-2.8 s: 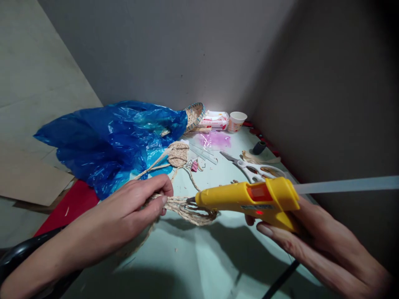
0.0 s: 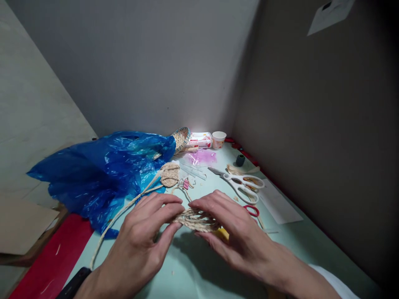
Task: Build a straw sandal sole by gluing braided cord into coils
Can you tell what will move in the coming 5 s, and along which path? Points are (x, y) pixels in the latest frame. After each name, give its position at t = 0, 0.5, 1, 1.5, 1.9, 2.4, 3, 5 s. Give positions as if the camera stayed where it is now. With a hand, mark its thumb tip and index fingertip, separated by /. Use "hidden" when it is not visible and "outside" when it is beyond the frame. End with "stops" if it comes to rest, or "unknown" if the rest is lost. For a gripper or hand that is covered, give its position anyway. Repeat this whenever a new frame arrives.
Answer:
coiled braided straw sole: (189, 219) (187, 220) (188, 220) (181, 231) (188, 228) (190, 235) (191, 231) (177, 213)
left hand: (175, 218)/(186, 213) (180, 220)/(187, 218) (182, 214)/(186, 219) (186, 214)/(182, 230) (192, 229)/(184, 235) (191, 236)/(186, 244) (190, 223)/(188, 238) (174, 204)/(175, 226)
right hand: (201, 231)/(190, 209) (200, 232)/(189, 213) (201, 232)/(190, 214) (206, 228)/(189, 218) (203, 234)/(188, 219) (209, 216)/(198, 219) (208, 216)/(197, 217) unknown

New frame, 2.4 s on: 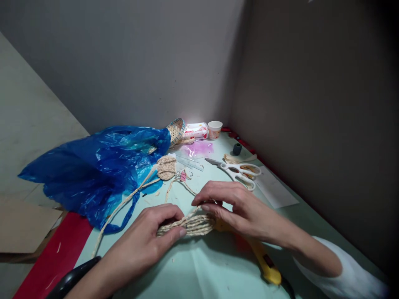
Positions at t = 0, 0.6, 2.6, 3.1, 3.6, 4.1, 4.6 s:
yellow hot glue gun: (247, 239) (247, 239) hidden (227, 213) (224, 215) (230, 216) (229, 216)
coiled braided straw sole: (187, 225) (187, 221) (173, 205) (174, 203) stops
left hand: (188, 226)/(184, 234) (187, 213)/(185, 228) (169, 196)/(171, 217) (170, 198)/(176, 214) (171, 203)/(180, 211) (171, 203)/(180, 211) (171, 206)/(180, 210)

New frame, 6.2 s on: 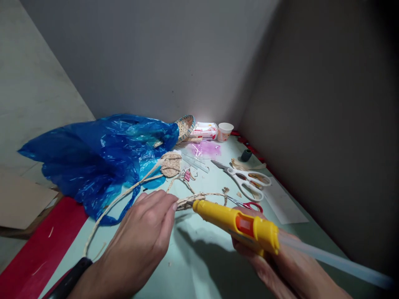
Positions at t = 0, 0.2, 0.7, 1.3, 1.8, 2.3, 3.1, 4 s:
yellow hot glue gun: (242, 225) (245, 224) (243, 222) (242, 220) (246, 216) (245, 213) (250, 204) (237, 229)
coiled braided straw sole: (181, 204) (181, 203) (180, 203) (180, 203) (181, 201) (182, 201) (179, 196) (177, 205)
left hand: (175, 203)/(183, 210) (174, 205)/(181, 211) (175, 204)/(182, 207) (175, 203)/(180, 210) (174, 203)/(178, 208) (174, 207)/(179, 212) (171, 199)/(174, 205) (179, 198)/(180, 203)
right hand: (246, 258)/(217, 222) (249, 251)/(222, 217) (252, 246)/(229, 232) (253, 247)/(237, 241) (254, 241)/(240, 241) (258, 257)/(237, 231) (259, 221)/(247, 228) (237, 208)/(233, 208)

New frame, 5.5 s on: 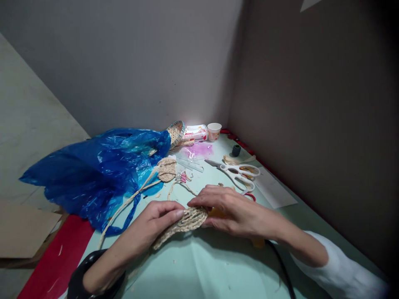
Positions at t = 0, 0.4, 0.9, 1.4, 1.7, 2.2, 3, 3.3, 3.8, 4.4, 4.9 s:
coiled braided straw sole: (181, 225) (183, 235) (187, 213) (189, 211) (188, 211) (190, 215) (186, 231) (187, 229) (185, 227) (181, 219) (180, 220)
left hand: (186, 210)/(187, 222) (194, 221)/(198, 235) (187, 221)/(186, 206) (185, 218)/(189, 205) (182, 216)/(186, 217) (189, 211)/(191, 215) (196, 219)/(193, 231) (195, 217)/(194, 228) (192, 213)/(190, 224) (189, 206)/(187, 216) (187, 204)/(188, 207)
right hand: (202, 224)/(189, 208) (205, 227)/(190, 219) (207, 215)/(194, 199) (207, 212)/(195, 198) (207, 212)/(195, 197) (207, 215)/(194, 202) (206, 227)/(189, 214) (205, 227)/(187, 208) (202, 218)/(190, 208) (207, 192)/(197, 191) (195, 204)/(195, 212)

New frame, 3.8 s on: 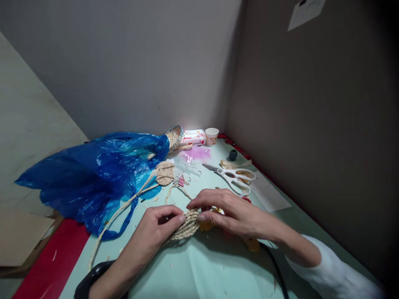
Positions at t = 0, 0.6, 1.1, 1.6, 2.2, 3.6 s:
yellow hot glue gun: (228, 228) (228, 228) (228, 228) (228, 228) (228, 228) (220, 242)
coiled braided straw sole: (181, 230) (178, 222) (177, 223) (176, 225) (188, 235) (178, 208)
left hand: (189, 216)/(187, 227) (186, 210)/(184, 219) (184, 207)/(185, 210) (182, 204)/(189, 209) (189, 214)/(188, 227) (184, 209)/(178, 218)
right hand: (198, 221)/(187, 211) (204, 195)/(194, 194) (192, 207)/(192, 215) (192, 205)/(194, 213) (194, 199)/(197, 207) (217, 257)/(231, 267)

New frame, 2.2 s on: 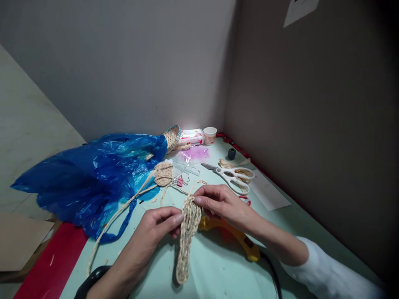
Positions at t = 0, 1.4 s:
yellow hot glue gun: (229, 231) (221, 238)
coiled braided straw sole: (186, 236) (176, 209)
left hand: (187, 215)/(186, 227) (182, 210)/(177, 219)
right hand: (192, 199)/(195, 208) (217, 257)/(232, 267)

